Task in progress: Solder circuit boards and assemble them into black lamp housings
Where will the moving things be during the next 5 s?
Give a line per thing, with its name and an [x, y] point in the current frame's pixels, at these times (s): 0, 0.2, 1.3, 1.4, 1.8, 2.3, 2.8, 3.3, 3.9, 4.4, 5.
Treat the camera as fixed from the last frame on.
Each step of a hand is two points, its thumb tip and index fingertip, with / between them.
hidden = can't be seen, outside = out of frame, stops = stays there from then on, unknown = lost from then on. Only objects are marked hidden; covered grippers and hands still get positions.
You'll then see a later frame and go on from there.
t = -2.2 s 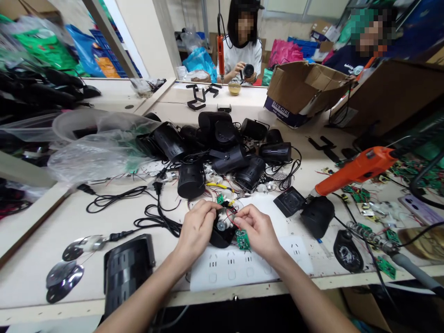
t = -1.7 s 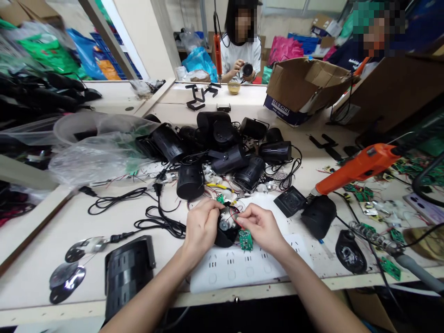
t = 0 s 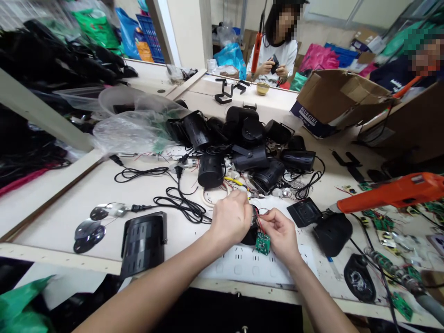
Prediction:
open black lamp housing with wired circuit board: [252, 229] [247, 230] [243, 222] [243, 222] [244, 222] [241, 227] [247, 226] [255, 219] stops
left hand: [245, 201]/[247, 209] [240, 200]/[245, 209] [237, 188]/[243, 202] [235, 187]/[242, 202] [236, 190]/[240, 204] [249, 204]/[240, 208] [248, 203]/[244, 209] [254, 202]/[253, 206] [250, 201]/[249, 206] [250, 199]/[248, 206] [250, 197]/[247, 204]
right hand: [256, 218]/[263, 224] [253, 221]/[261, 227] [252, 219]/[258, 221] [250, 218]/[258, 221] [255, 218]/[256, 222] [254, 224]/[255, 229] [259, 225]/[256, 228] [270, 224]/[264, 223] [265, 223]/[262, 221] [276, 215]/[269, 215] [262, 220]/[263, 224]

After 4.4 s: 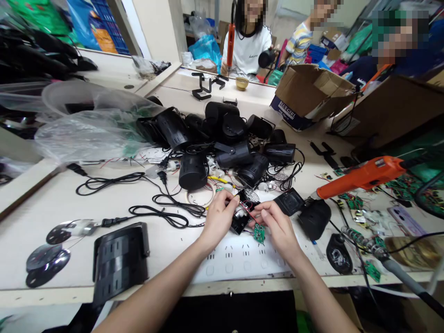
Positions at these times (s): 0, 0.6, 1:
right hand: [262, 210]/[256, 210] [249, 216]/[251, 220] [253, 217]/[252, 222]

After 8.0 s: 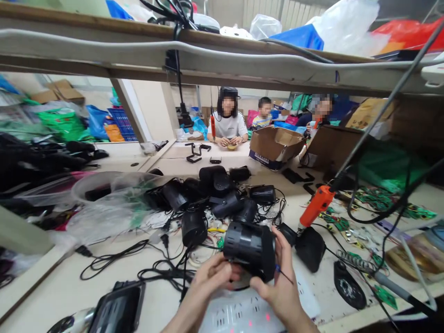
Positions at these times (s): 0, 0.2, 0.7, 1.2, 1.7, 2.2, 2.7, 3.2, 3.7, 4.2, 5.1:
black lamp housing with bracket and cord: [248, 248] [233, 264] [234, 278] [240, 276] [228, 276] [230, 274] [230, 272] [231, 271] [227, 268] [232, 268] [234, 272]
small manual screwdriver: [279, 270] [256, 292] [285, 308] [285, 265] [265, 257] [255, 270] [253, 269] [252, 269] [260, 275] [257, 270] [260, 278]
left hand: [229, 261]/[236, 259] [210, 245]/[234, 240] [214, 259]/[229, 252] [228, 273]/[233, 257] [227, 260]/[227, 251] [229, 261]/[228, 262] [224, 258]/[226, 262] [226, 258]/[227, 260] [237, 260]/[222, 236] [243, 263]/[226, 236] [246, 264]/[230, 239]
right hand: [247, 275]/[271, 230] [233, 300]/[259, 253] [251, 311]/[252, 281] [254, 263]/[249, 265] [272, 272]/[261, 261] [273, 278]/[255, 276] [268, 276]/[251, 273] [269, 277]/[251, 275] [266, 279]/[253, 278] [274, 281]/[256, 274] [265, 278]/[253, 282]

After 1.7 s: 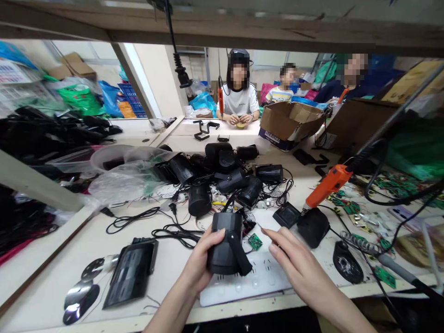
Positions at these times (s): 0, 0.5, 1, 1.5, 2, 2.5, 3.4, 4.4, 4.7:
black lamp housing with bracket and cord: [227, 243] [228, 242] [229, 240] [230, 240] [226, 237] [231, 237] [232, 240] [237, 235] [240, 236]
small manual screwdriver: [264, 231] [252, 241] [250, 240] [250, 240] [257, 246] [255, 241] [258, 248] [260, 248] hidden
left hand: [226, 230]/[228, 222] [228, 231]/[228, 232] [225, 229]/[226, 232] [227, 228]/[227, 230] [236, 231]/[224, 209] [242, 234]/[228, 210] [244, 236]/[231, 212] [248, 238]/[231, 208] [254, 247]/[235, 210]
right hand: [270, 244]/[260, 235] [269, 250]/[252, 246] [264, 247]/[248, 243] [266, 248]/[248, 245] [263, 250]/[250, 248] [271, 253]/[254, 245] [262, 249]/[250, 251] [266, 253]/[254, 250] [269, 241]/[264, 236]

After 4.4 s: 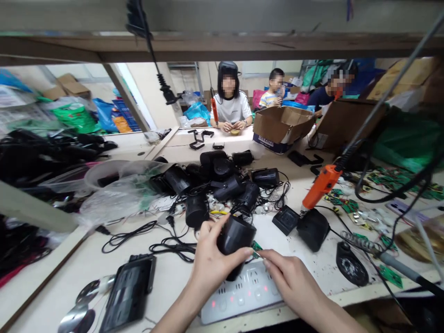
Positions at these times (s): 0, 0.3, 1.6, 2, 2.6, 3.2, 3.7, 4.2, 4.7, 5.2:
black lamp housing with bracket and cord: [235, 244] [239, 245] [237, 254] [243, 257] [245, 260] [248, 265] [247, 264] [246, 255] [253, 245] [249, 249]
orange electric screwdriver: [321, 187] [321, 187] [356, 215] [360, 230] [367, 256] [359, 264] [365, 247] [369, 235] [360, 210] [358, 209]
left hand: [246, 246]/[228, 216] [253, 256]/[232, 219] [234, 231]/[240, 239] [240, 232]/[243, 241] [244, 233]/[246, 241] [249, 236]/[251, 240] [250, 234]/[252, 240] [249, 230]/[248, 230] [253, 221]/[241, 223] [249, 226]/[245, 222]
right hand: [266, 260]/[254, 258] [268, 247]/[264, 242] [437, 195]/[313, 180] unknown

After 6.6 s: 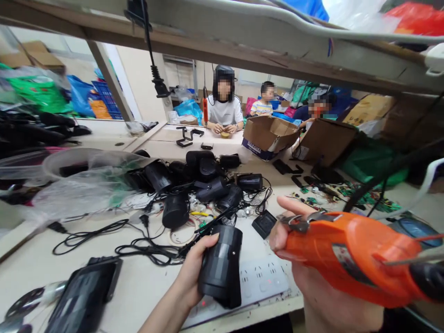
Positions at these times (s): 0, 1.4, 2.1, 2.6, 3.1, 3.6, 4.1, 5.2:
black lamp housing with bracket and cord: [221, 265] [227, 265] [215, 267] [213, 262] [209, 265] [210, 264] [209, 261] [210, 249]
small manual screwdriver: hidden hidden hidden hidden [298, 272] [243, 275] [246, 279] [239, 262]
orange electric screwdriver: [350, 252] [342, 253] [289, 177] [303, 188] stops
left hand: [218, 234]/[225, 243] [234, 241]/[232, 240] [214, 243]/[215, 246] [216, 241]/[214, 242] [217, 242]/[213, 233] [221, 243]/[211, 228] [223, 251]/[211, 226] [226, 237]/[211, 220]
right hand: [384, 260]/[287, 196] [400, 276]/[295, 237] [294, 174]/[289, 174] [299, 287]/[278, 264] [298, 272]/[289, 272] [248, 278]/[231, 271] [250, 281]/[236, 280] [243, 265]/[229, 262]

